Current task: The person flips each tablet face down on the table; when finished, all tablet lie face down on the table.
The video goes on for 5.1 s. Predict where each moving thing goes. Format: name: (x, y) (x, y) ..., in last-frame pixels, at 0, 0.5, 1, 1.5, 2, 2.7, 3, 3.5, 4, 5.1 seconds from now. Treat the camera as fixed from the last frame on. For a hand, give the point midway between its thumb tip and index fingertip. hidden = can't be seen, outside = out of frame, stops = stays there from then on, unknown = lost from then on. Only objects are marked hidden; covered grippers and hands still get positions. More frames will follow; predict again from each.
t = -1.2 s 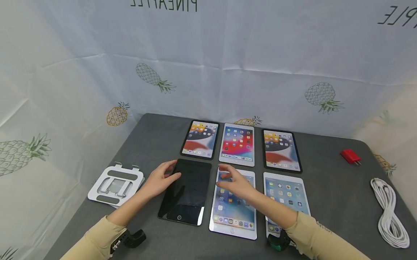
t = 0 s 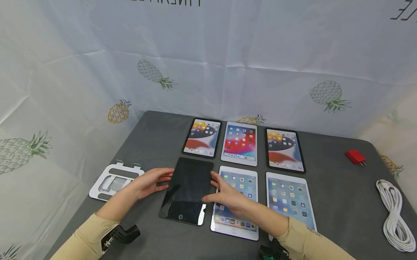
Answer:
space gray tablet with black front: (188, 190) (188, 190) (187, 188) (187, 186) (193, 186) (201, 188) (204, 188) (202, 186) (198, 186) (190, 186)
left hand: (171, 173) (172, 172) (173, 170) (178, 168) (189, 169) (207, 201) (209, 204) (206, 204) (206, 206) (203, 212)
right hand: (206, 187) (204, 186) (205, 186) (200, 176) (191, 146) (201, 149) (204, 148) (207, 147) (208, 146) (206, 163)

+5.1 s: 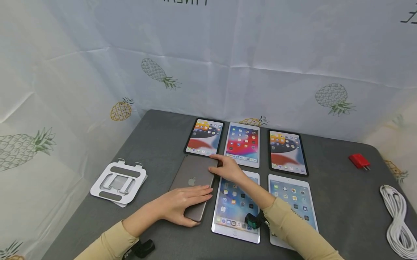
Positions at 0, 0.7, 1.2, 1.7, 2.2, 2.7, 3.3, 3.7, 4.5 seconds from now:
left hand: (205, 213) (203, 215) (203, 217) (202, 215) (206, 209) (218, 202) (218, 191) (218, 190) (225, 196)
right hand: (208, 163) (205, 167) (205, 168) (205, 168) (212, 164) (241, 166) (265, 187) (265, 192) (264, 188)

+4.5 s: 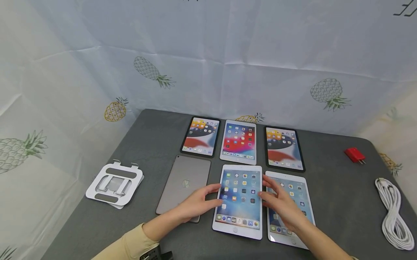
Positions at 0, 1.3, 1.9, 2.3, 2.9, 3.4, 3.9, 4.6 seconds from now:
gold tablet with white front: (239, 200) (234, 191) (233, 190) (233, 188) (233, 187) (236, 187) (240, 188) (244, 191)
left hand: (222, 195) (238, 192) (237, 193) (241, 204) (243, 224) (243, 224) (248, 229) (245, 226)
right hand: (261, 185) (239, 167) (235, 154) (230, 155) (231, 155) (231, 155) (234, 156) (234, 160)

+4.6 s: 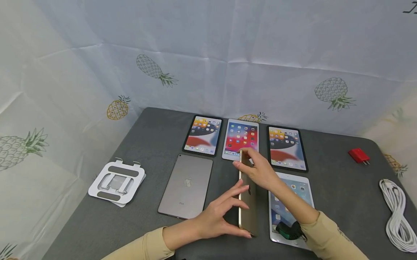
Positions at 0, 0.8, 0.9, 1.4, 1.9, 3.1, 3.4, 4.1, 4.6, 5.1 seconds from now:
gold tablet with white front: (247, 191) (243, 193) (242, 194) (240, 197) stops
left hand: (248, 227) (231, 212) (230, 212) (225, 216) (223, 216) (223, 217) (223, 217) (234, 211) (256, 213) (273, 217)
right hand: (237, 160) (235, 158) (235, 159) (233, 163) (231, 165) (230, 168) (230, 169) (244, 166) (269, 170) (294, 176)

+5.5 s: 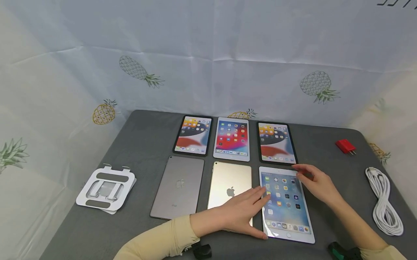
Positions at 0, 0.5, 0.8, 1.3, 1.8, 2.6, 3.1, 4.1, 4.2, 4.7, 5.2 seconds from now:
gold tablet with white front: (285, 204) (285, 204) (285, 204) (286, 205) (288, 205) (285, 199) (280, 197) (275, 195) (274, 196) (280, 197) (284, 200)
right hand: (298, 172) (300, 174) (298, 172) (300, 171) (300, 169) (289, 156) (280, 154) (271, 156) (272, 157) (273, 159) (273, 163)

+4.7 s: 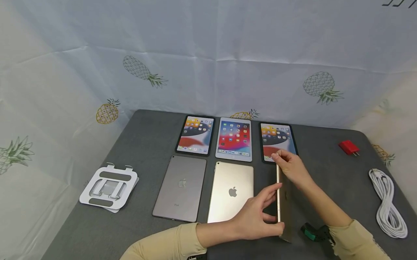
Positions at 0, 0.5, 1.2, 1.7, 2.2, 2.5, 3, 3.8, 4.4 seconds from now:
gold tablet with white front: (283, 197) (287, 201) (287, 203) stops
left hand: (285, 206) (280, 209) (273, 216) (270, 220) (270, 220) (271, 221) (270, 222) (270, 222) (236, 180)
right hand: (276, 159) (276, 164) (272, 168) (270, 170) (270, 170) (271, 169) (272, 171) (266, 164) (245, 149)

